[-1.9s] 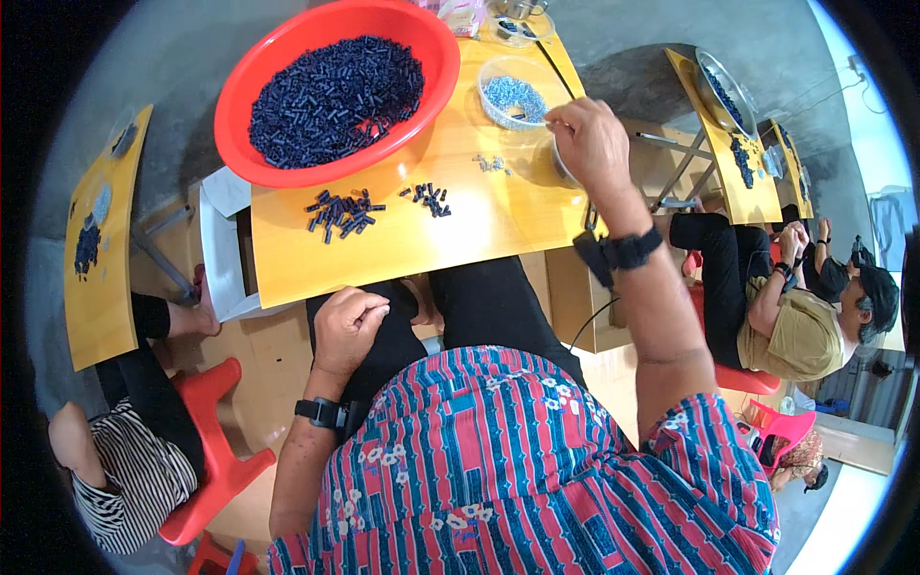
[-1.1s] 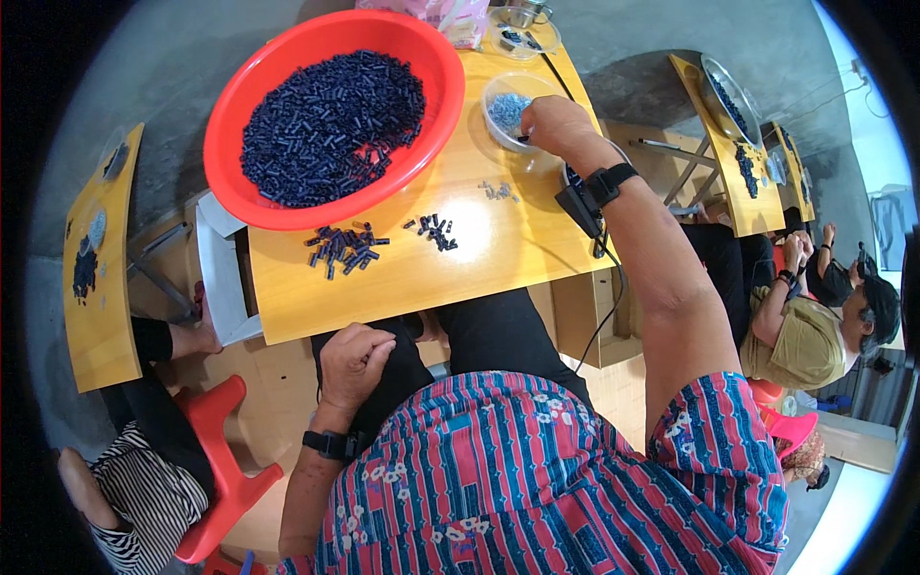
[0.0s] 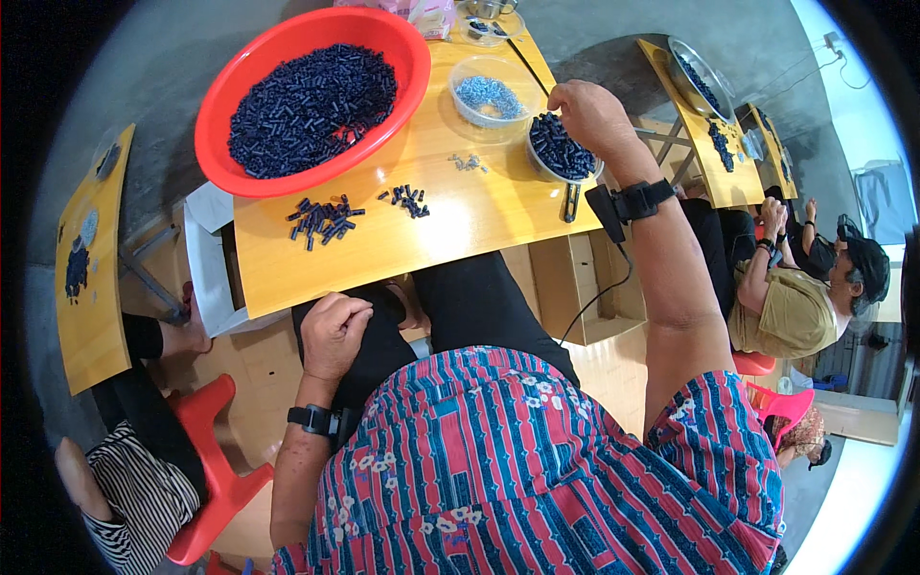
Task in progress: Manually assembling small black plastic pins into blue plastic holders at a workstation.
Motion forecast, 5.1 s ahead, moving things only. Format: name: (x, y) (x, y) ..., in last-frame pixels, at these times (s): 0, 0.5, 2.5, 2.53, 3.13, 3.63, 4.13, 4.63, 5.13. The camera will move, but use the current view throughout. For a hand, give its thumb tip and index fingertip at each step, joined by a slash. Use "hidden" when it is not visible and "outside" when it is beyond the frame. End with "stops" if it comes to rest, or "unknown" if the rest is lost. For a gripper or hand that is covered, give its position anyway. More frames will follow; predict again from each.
dark blue plastic holder: hidden hidden (414, 197) (415, 198) (408, 204) (391, 277) (376, 291) (380, 285) (385, 295)
left hand: (366, 312)/(364, 309) (365, 312)/(363, 310) (376, 310)/(364, 315) (376, 310)/(364, 315) (376, 308)/(366, 312) (374, 302)/(379, 291) (368, 301)/(379, 294) (371, 294)/(381, 289) (382, 303)/(384, 300)
right hand: (565, 111)/(557, 109) (509, 196)/(502, 192) (415, 207)/(420, 193) (414, 207)/(420, 194) (412, 215)/(407, 200) (396, 285)/(384, 272) (383, 293)/(372, 287) (389, 284)/(380, 280) (395, 281)/(391, 278)

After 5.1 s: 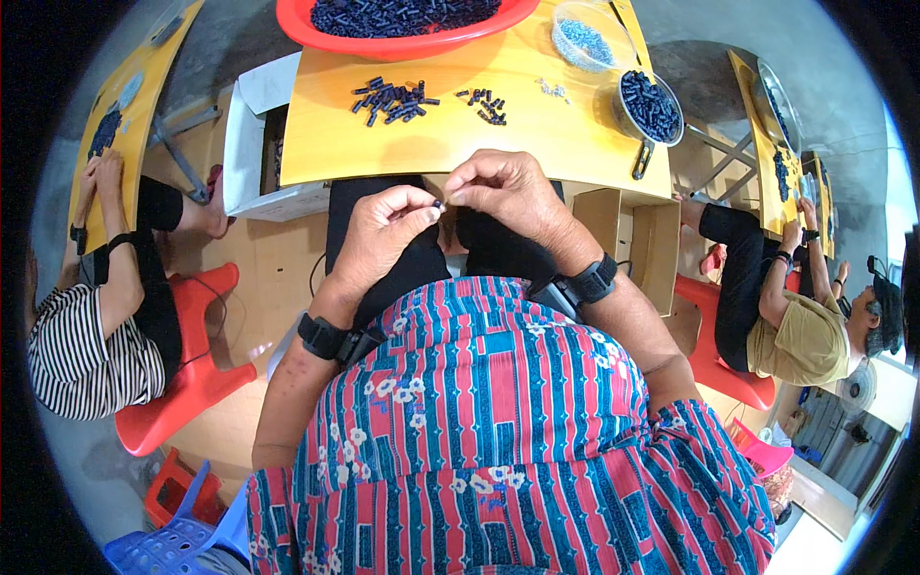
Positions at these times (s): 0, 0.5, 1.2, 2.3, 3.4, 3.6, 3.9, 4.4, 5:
dark blue plastic holder: (438, 206) (418, 216) (415, 217) stops
left hand: (433, 213)/(435, 212) (414, 225)/(412, 222) (410, 227)/(407, 225) (412, 226)/(409, 225) (412, 227)/(408, 226) (411, 229)/(407, 227) (410, 226)/(407, 223) stops
right hand: (455, 192)/(451, 188) (568, 130)/(578, 124) (578, 122)/(581, 118) stops

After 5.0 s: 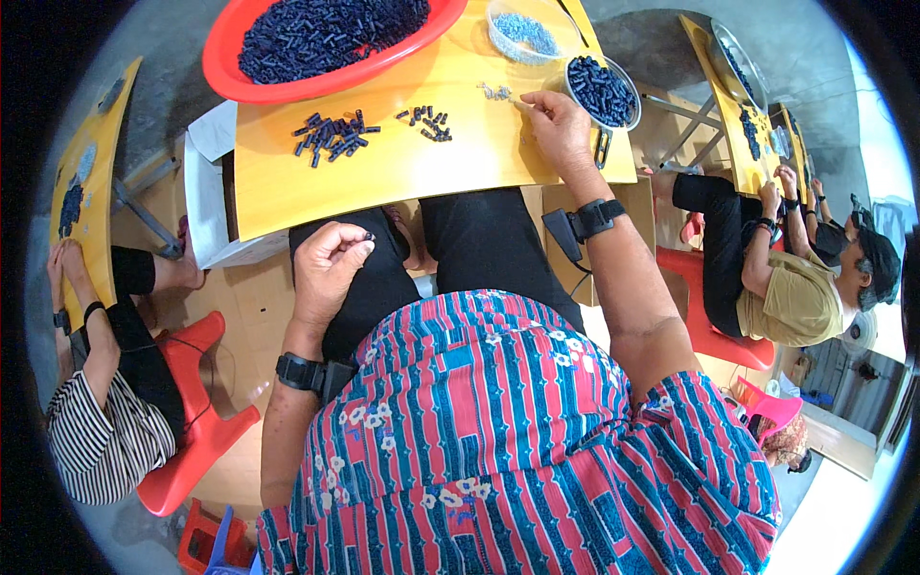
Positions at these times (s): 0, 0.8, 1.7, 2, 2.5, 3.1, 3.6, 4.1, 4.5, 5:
dark blue plastic holder: (369, 237) (366, 235) (368, 234) (372, 233) (376, 225) (372, 225) (371, 225) (363, 216) (367, 215) (368, 227)
tiny translucent blue insert: (515, 101) (518, 139) (504, 131) (463, 161) (396, 202) (377, 220) (375, 221) hidden hidden hidden
left hand: (367, 247)/(364, 245) (365, 243)/(362, 242) (363, 241)/(362, 240) (371, 242)/(368, 238) (375, 237)/(374, 234) (372, 235)/(373, 235) (371, 234)/(373, 235) (361, 223)/(369, 222) (364, 224)/(371, 223) (364, 234)/(366, 233)
right hand: (526, 110)/(526, 105) (527, 141)/(525, 138) (511, 145)/(510, 135) (468, 164)/(457, 158) (399, 198)/(387, 198) (378, 216)/(370, 216) (385, 211)/(368, 215) (384, 220)/(366, 213) (391, 216)/(364, 214) (441, 163)/(443, 153)

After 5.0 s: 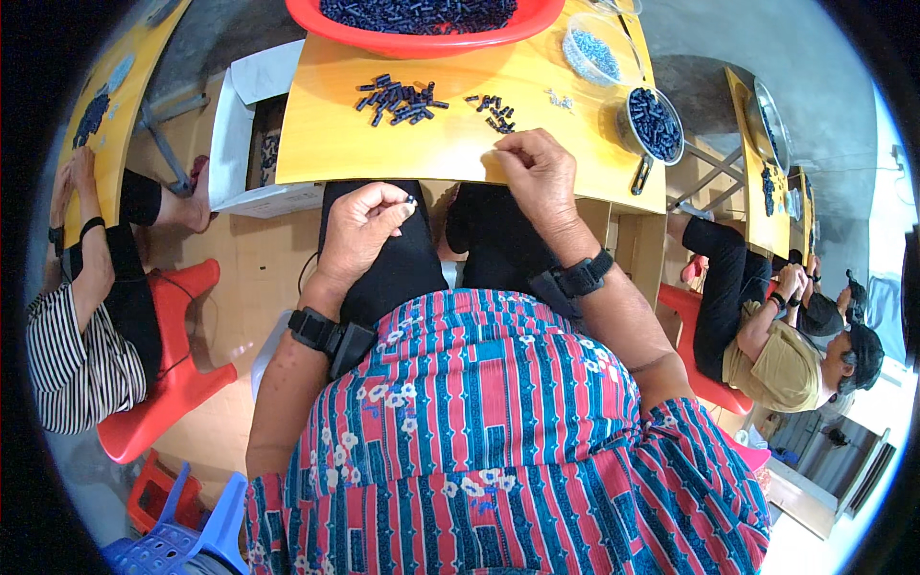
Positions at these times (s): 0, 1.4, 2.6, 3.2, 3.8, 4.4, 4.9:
small black plastic pin: hidden (496, 159) (457, 165) (425, 195) stops
right hand: (497, 155)/(501, 147) (508, 162)/(500, 156) (467, 164)/(457, 160) (428, 187)/(424, 183) (431, 188)/(423, 184) (420, 189)/(411, 183) (419, 188)/(414, 184)

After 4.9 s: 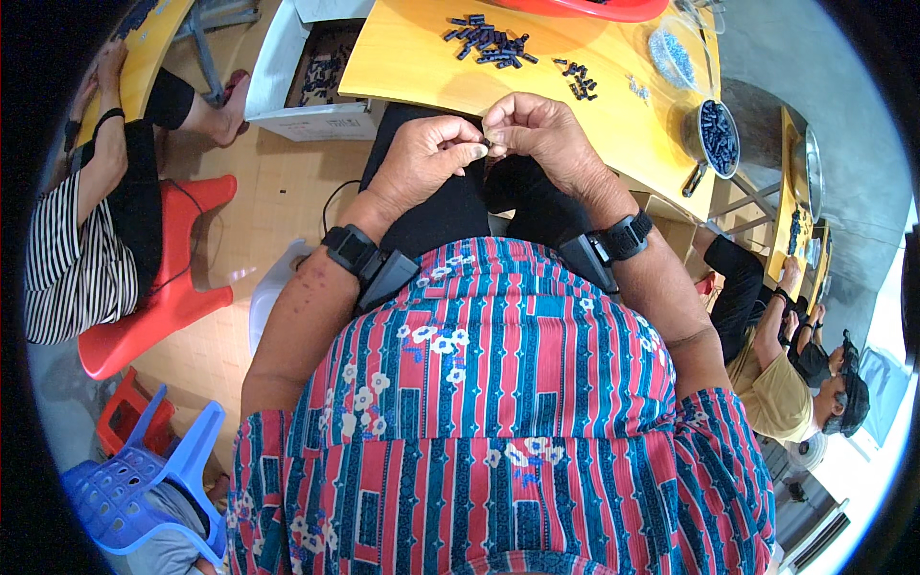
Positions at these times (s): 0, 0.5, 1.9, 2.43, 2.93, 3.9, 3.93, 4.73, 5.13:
dark blue plastic holder: (486, 144) (482, 137) (484, 135) (483, 136) (483, 135) (482, 141) (482, 141) (508, 120) (524, 118)
left hand: (482, 150)/(480, 149) (477, 145)/(479, 147) (479, 146)/(479, 146) (478, 144)/(479, 146) (478, 144)/(480, 144) (478, 148)/(477, 151) (478, 149)/(477, 151) (501, 130)/(498, 121) (518, 125)/(513, 116)
right hand: (491, 132)/(486, 127) (494, 125)/(482, 120) (496, 124)/(480, 121) (490, 124)/(479, 125) (491, 123)/(477, 125) (490, 130)/(475, 132) (490, 131)/(475, 133) (520, 115)/(505, 106) (543, 109)/(540, 118)

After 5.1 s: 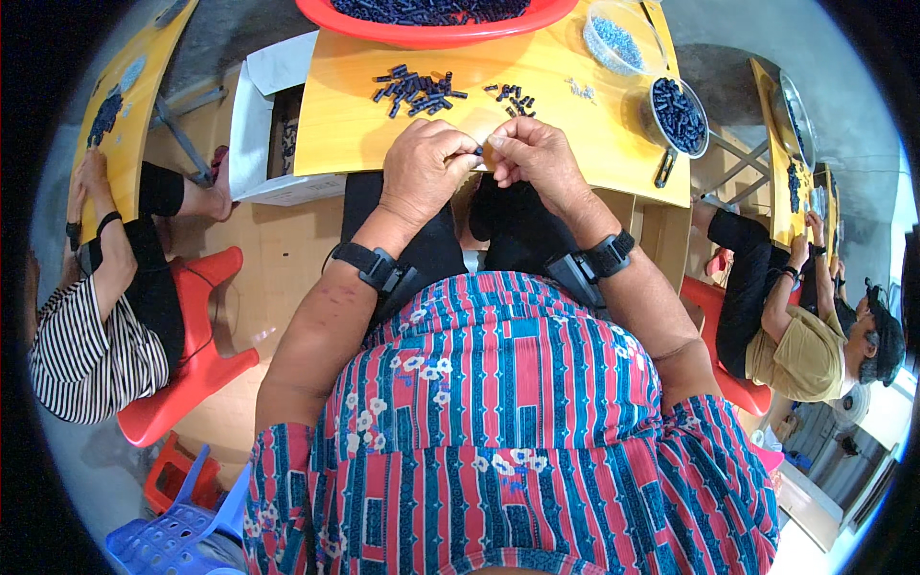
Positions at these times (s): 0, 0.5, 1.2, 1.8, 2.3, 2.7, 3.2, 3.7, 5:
dark blue plastic holder: (477, 151) hidden hidden hidden (485, 184) hidden hidden hidden hidden
left hand: (473, 159)/(467, 152) (474, 163)/(470, 156) (478, 182)/(471, 179) (455, 199)/(451, 197) (464, 196)/(467, 186) (419, 224)/(422, 216) (422, 223)/(423, 216) (421, 220)/(424, 214) (425, 216)/(427, 210)
right hand: (492, 138)/(493, 146) (484, 151)/(490, 156) (477, 175)/(492, 176) (464, 189)/(450, 178) (498, 202)/(493, 174) (669, 114)/(680, 100) (692, 140)/(695, 135) (657, 142)/(663, 142) (664, 133)/(665, 106)

